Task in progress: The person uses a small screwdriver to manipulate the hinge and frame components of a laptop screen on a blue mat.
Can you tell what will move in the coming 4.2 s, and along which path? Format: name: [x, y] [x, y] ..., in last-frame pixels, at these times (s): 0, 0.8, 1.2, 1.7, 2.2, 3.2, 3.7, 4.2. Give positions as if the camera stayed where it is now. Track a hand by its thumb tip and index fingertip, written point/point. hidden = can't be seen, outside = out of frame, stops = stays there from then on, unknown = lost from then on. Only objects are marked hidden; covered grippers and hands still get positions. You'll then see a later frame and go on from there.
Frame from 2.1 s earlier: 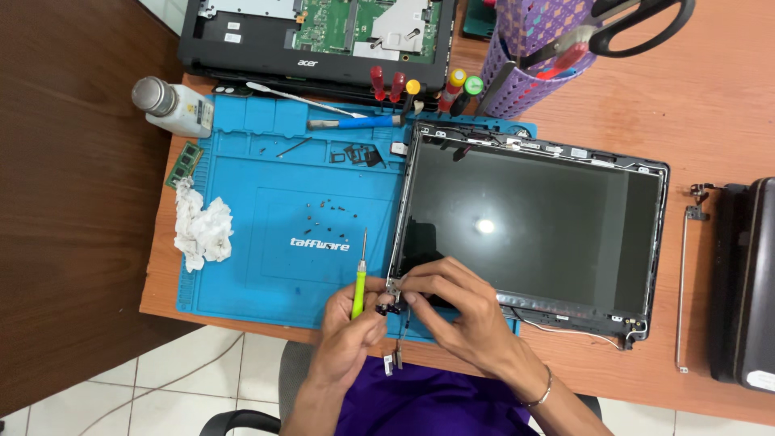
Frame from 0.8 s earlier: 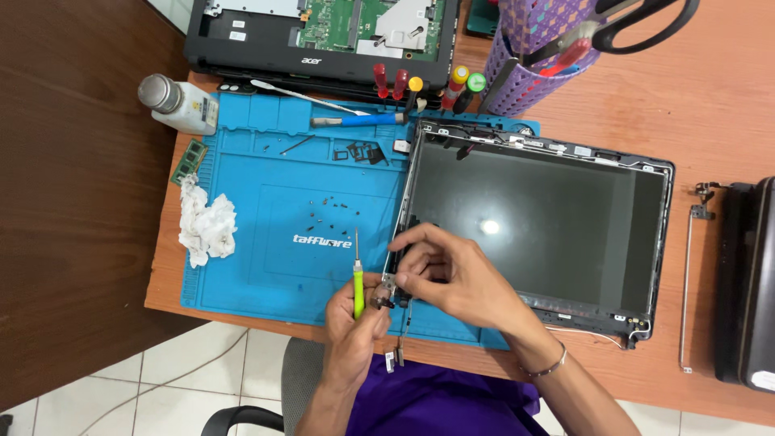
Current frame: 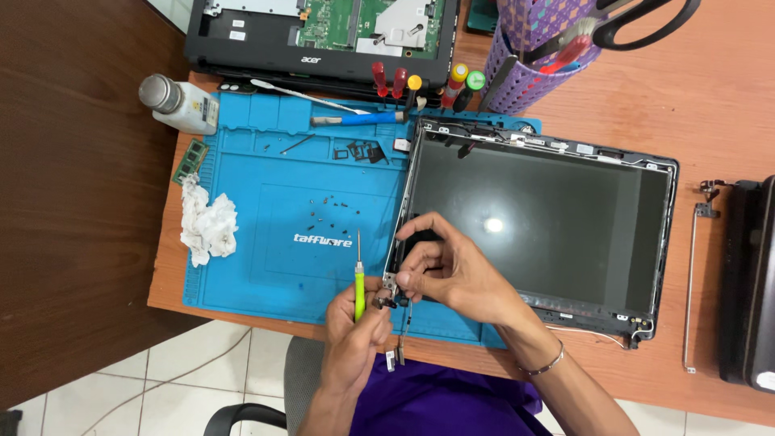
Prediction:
small lime-green screwdriver: [360, 285] [359, 281] [356, 282] [332, 308] [322, 300] [330, 300] [361, 314] [350, 316]
metal hinge with thin bracket: [390, 289] [396, 292] [394, 290] [384, 287] [380, 285] [387, 286] [405, 294] [400, 291]
left hand: [385, 303]/[391, 289] [384, 289]/[383, 296] [381, 290]/[381, 293] [368, 303]/[364, 295] [360, 292]/[359, 294] [365, 297]/[366, 295] [393, 309]/[393, 309] [380, 308]/[379, 303]
right hand: [400, 279]/[400, 242] [408, 293]/[413, 259] [409, 291]/[420, 257] [400, 287]/[407, 250] [387, 289]/[380, 283] [394, 283]/[383, 292] [430, 303]/[420, 321] [443, 311]/[445, 299]

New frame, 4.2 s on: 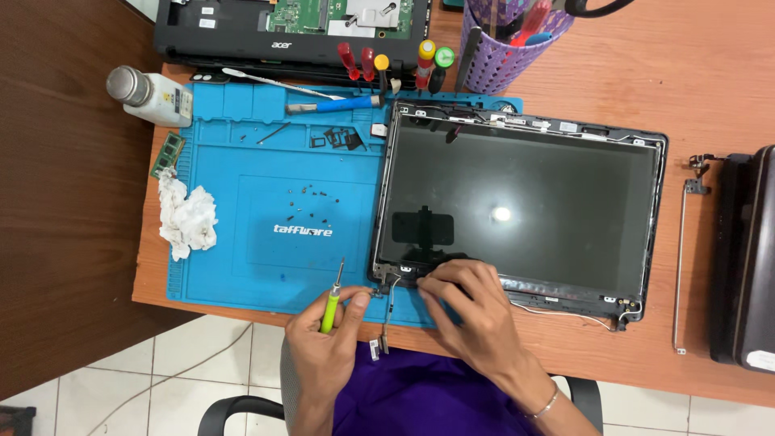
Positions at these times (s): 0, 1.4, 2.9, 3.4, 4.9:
small lime-green screwdriver: [332, 303] [369, 294] [328, 245] [306, 195] [380, 246]
left hand: [362, 294]/[362, 289] [350, 287]/[375, 275] [329, 253]/[323, 250] [304, 201]/[299, 196] [372, 251]/[371, 241]
right hand: [425, 295]/[425, 282] [407, 298]/[395, 274] [409, 297]/[394, 273] [408, 296]/[400, 270] [436, 243]/[433, 231]

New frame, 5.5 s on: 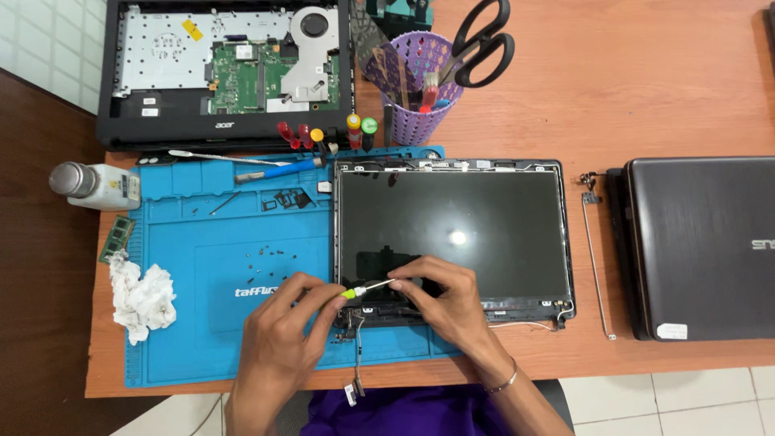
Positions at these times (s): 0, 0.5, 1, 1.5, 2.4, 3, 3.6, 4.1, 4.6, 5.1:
left hand: [338, 302]/[338, 292] [343, 313]/[335, 303] [337, 325]/[343, 319] [336, 325]/[346, 311] [344, 328]/[355, 309] [352, 336]/[363, 319] [357, 326]/[344, 322] [358, 329]/[359, 321] [360, 331]/[363, 320] [354, 324]/[350, 321]
right hand: [395, 283]/[394, 273] [393, 292]/[392, 281] [397, 304]/[393, 295] [399, 307]/[397, 300] stops

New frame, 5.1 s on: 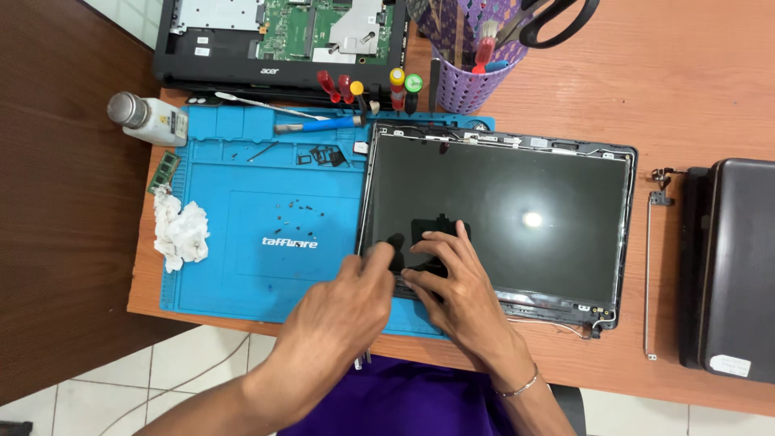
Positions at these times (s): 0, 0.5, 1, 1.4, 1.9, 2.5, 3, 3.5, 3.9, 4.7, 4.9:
laptop screen assembly: [499, 225] [499, 225] [499, 225] [499, 225] [499, 225] [499, 225] [499, 225] [499, 225] [499, 225] [475, 233] [473, 232]
left hand: [358, 295]/[354, 292] [366, 300]/[349, 297] [358, 297]/[353, 289] [357, 296]/[354, 287] [359, 301]/[356, 289] [360, 296]/[353, 289] [355, 307]/[355, 296] [356, 298]/[358, 293] [318, 216]/[336, 219] [323, 213]/[346, 233] [323, 211]/[347, 227]
right hand: [413, 288]/[404, 277] [411, 288]/[403, 278] [407, 289]/[403, 279] [406, 289]/[400, 277] [406, 287]/[402, 279] [404, 291]/[399, 281] [403, 292]/[400, 284] [403, 295]/[399, 281] [527, 257]/[550, 220] [589, 246]/[633, 206] [583, 242]/[620, 202]

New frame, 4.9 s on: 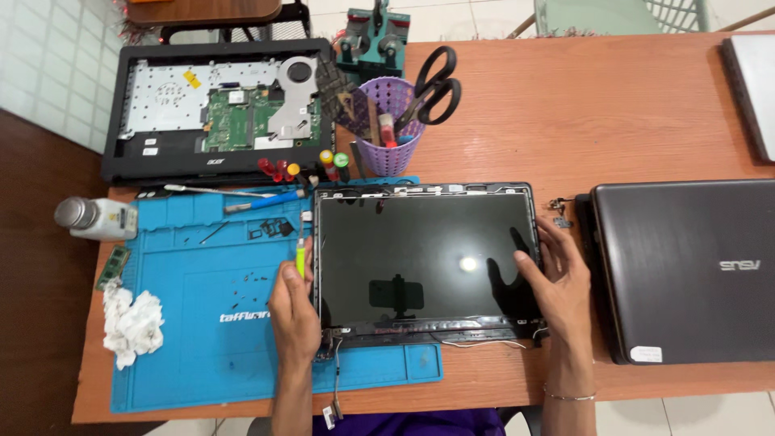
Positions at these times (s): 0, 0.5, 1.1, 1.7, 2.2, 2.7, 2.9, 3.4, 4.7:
small lime-green screwdriver: [300, 254] [296, 259] [233, 290] [216, 310] [228, 307] [315, 299] [319, 277] [328, 320] [371, 332]
laptop screen assembly: [426, 264] [449, 252] stops
metal hinge with thin bracket: [328, 338] [349, 330] stops
tiny screw: hidden hidden hidden [296, 304] [288, 292] [375, 264] [384, 249] [396, 275] [420, 336]
left hand: [288, 267]/[312, 280] [290, 267]/[297, 268] [223, 295]/[223, 292] [204, 315]/[206, 314] [217, 315]/[219, 312] [305, 305]/[299, 291] [314, 291]/[309, 278] [318, 320]/[318, 317] [363, 329]/[363, 325]
right hand: [517, 257]/[537, 219] [450, 268]/[452, 236] [305, 272]/[291, 248] [304, 307]/[302, 298] [291, 296]/[293, 288] [381, 265]/[381, 268] [393, 248]/[392, 245] [401, 280]/[397, 275] [418, 352]/[417, 334]

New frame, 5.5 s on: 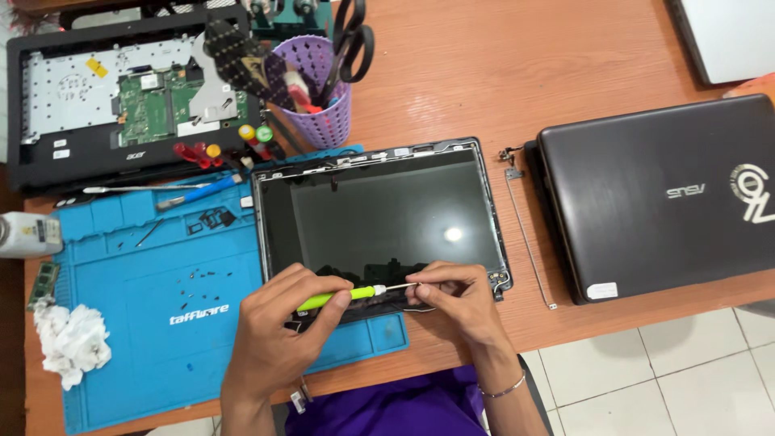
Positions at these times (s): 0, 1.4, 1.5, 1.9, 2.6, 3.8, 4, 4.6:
small lime-green screwdriver: [356, 294] [372, 267] [367, 263] [364, 261] [365, 259] [435, 269] [455, 265] [476, 263]
tiny screw: [417, 285] [433, 252] [428, 246] [419, 238] [415, 232] [486, 269] [492, 268] hidden
left hand: [348, 294]/[345, 284] [368, 271]/[370, 255] [361, 265]/[364, 254] [354, 260]/[358, 267] [356, 256]/[362, 267] [428, 268]/[426, 265] [451, 266]/[442, 266] [472, 264]/[460, 263]
right hand: [417, 289]/[410, 278] [435, 269]/[439, 238] [446, 261]/[455, 228] [503, 274]/[503, 238] [496, 273]/[504, 240] [504, 288]/[482, 268] stops

